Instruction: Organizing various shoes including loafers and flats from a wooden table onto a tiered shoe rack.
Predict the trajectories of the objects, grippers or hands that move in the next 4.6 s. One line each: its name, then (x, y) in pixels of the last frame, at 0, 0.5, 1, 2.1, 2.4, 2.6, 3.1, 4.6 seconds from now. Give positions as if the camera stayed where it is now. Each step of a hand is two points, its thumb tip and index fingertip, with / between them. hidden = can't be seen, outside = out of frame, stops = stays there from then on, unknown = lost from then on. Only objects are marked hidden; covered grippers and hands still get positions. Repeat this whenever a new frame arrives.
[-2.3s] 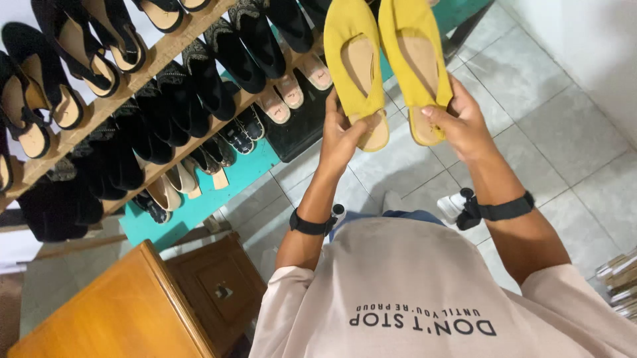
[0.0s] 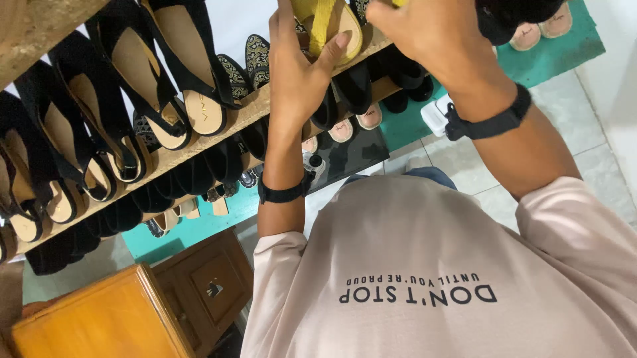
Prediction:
yellow slingback flat: (328, 24) (337, 29) outside hidden hidden hidden hidden hidden
yellow slingback flat: (400, 3) outside outside hidden hidden hidden hidden hidden
left hand: (344, 37)/outside (352, 39)/outside (357, 39)/outside (304, 252)/(273, 247) outside outside outside outside

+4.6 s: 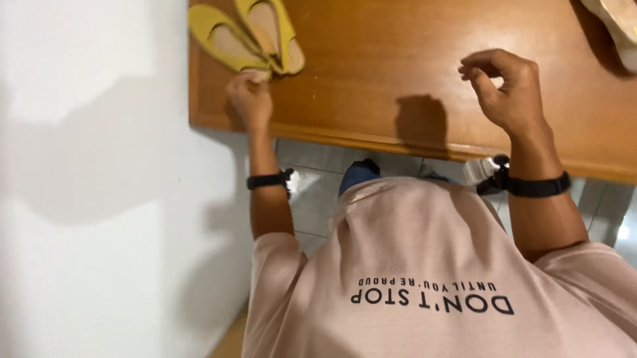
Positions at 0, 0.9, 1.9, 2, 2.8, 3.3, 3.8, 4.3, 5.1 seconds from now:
yellow slingback flat: (227, 42) outside (435, 68) (449, 78) (523, 131) (543, 138) (569, 192) outside outside
yellow slingback flat: (271, 30) outside (457, 108) (476, 116) (540, 163) (587, 166) outside outside outside
left hand: (263, 79)/(256, 74) (371, 24)/outside (418, 95)/(425, 48) (429, 105)/(437, 59) (500, 158)/(513, 119) (519, 144)/(535, 120) (549, 174)/(565, 174) outside outside
right hand: (475, 67)/(468, 66) (450, 49)/(453, 37) (463, 118)/(477, 112) (475, 135)/(497, 122) (530, 185)/(549, 177) (589, 192)/(600, 181) outside outside outside

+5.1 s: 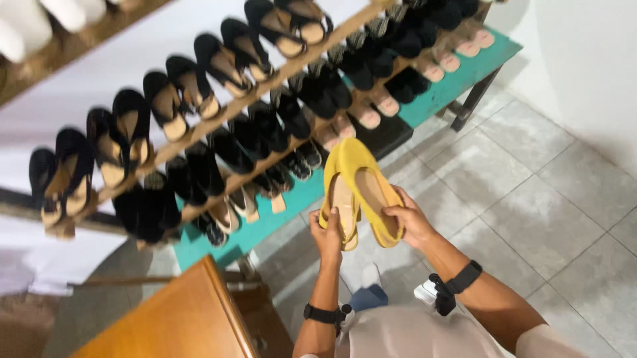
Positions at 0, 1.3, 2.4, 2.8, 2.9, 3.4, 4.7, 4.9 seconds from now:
yellow slingback flat: (340, 201) (394, 52) outside outside outside outside outside outside
yellow slingback flat: (370, 191) (437, 33) outside outside outside outside outside outside
left hand: (334, 208)/(327, 212) (398, 77)/(382, 74) outside outside outside (337, 6)/outside outside outside
right hand: (385, 208)/(383, 185) (445, 76)/(449, 35) outside outside outside outside outside outside

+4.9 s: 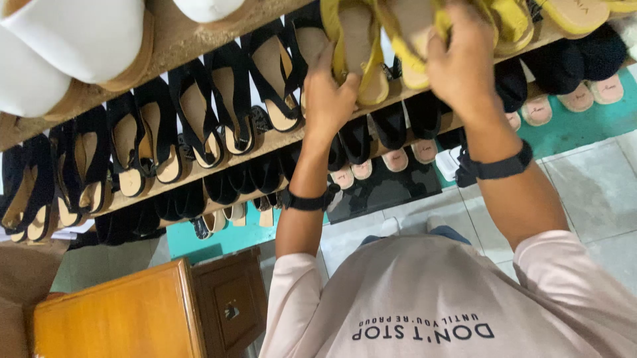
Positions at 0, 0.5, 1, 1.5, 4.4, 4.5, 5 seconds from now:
yellow slingback flat: (356, 42) (369, 51) (362, 48) (358, 52) hidden hidden hidden
yellow slingback flat: (412, 30) (417, 34) (405, 38) (391, 45) hidden hidden hidden
left hand: (354, 70)/(334, 39) (386, 74)/(348, 40) (396, 102)/(365, 56) (388, 97)/(361, 54) outside outside outside
right hand: (438, 33)/(443, 6) (435, 31)/(442, 0) (426, 32)/(432, 10) (401, 44)/(414, 11) (248, 326)/(237, 331) outside outside

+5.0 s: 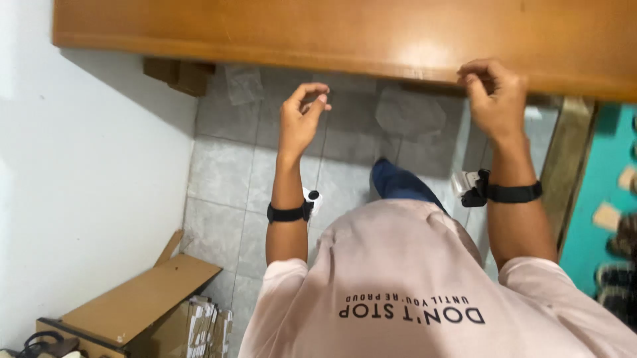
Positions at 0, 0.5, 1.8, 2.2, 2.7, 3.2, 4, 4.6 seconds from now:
left hand: (324, 96)/(327, 89) (292, 8)/(294, 5) outside outside outside outside outside outside
right hand: (471, 75)/(464, 71) outside outside outside outside outside outside outside

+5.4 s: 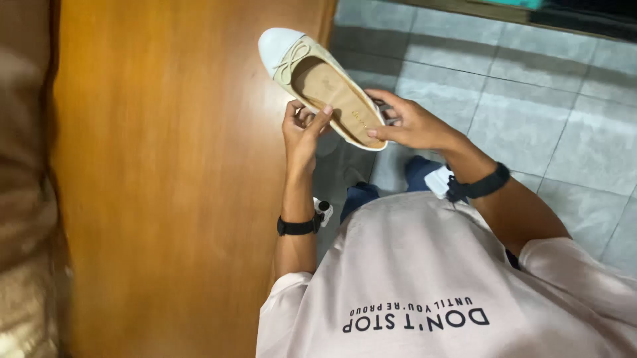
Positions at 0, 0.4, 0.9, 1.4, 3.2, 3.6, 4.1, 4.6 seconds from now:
cream ballet flat with white toe and bow: (323, 89) (555, 21) outside hidden hidden hidden hidden hidden
left hand: (328, 110)/(315, 104) (536, 54)/(516, 36) outside unknown
right hand: (372, 134)/(366, 93) (576, 101)/(595, 50) outside outside unknown

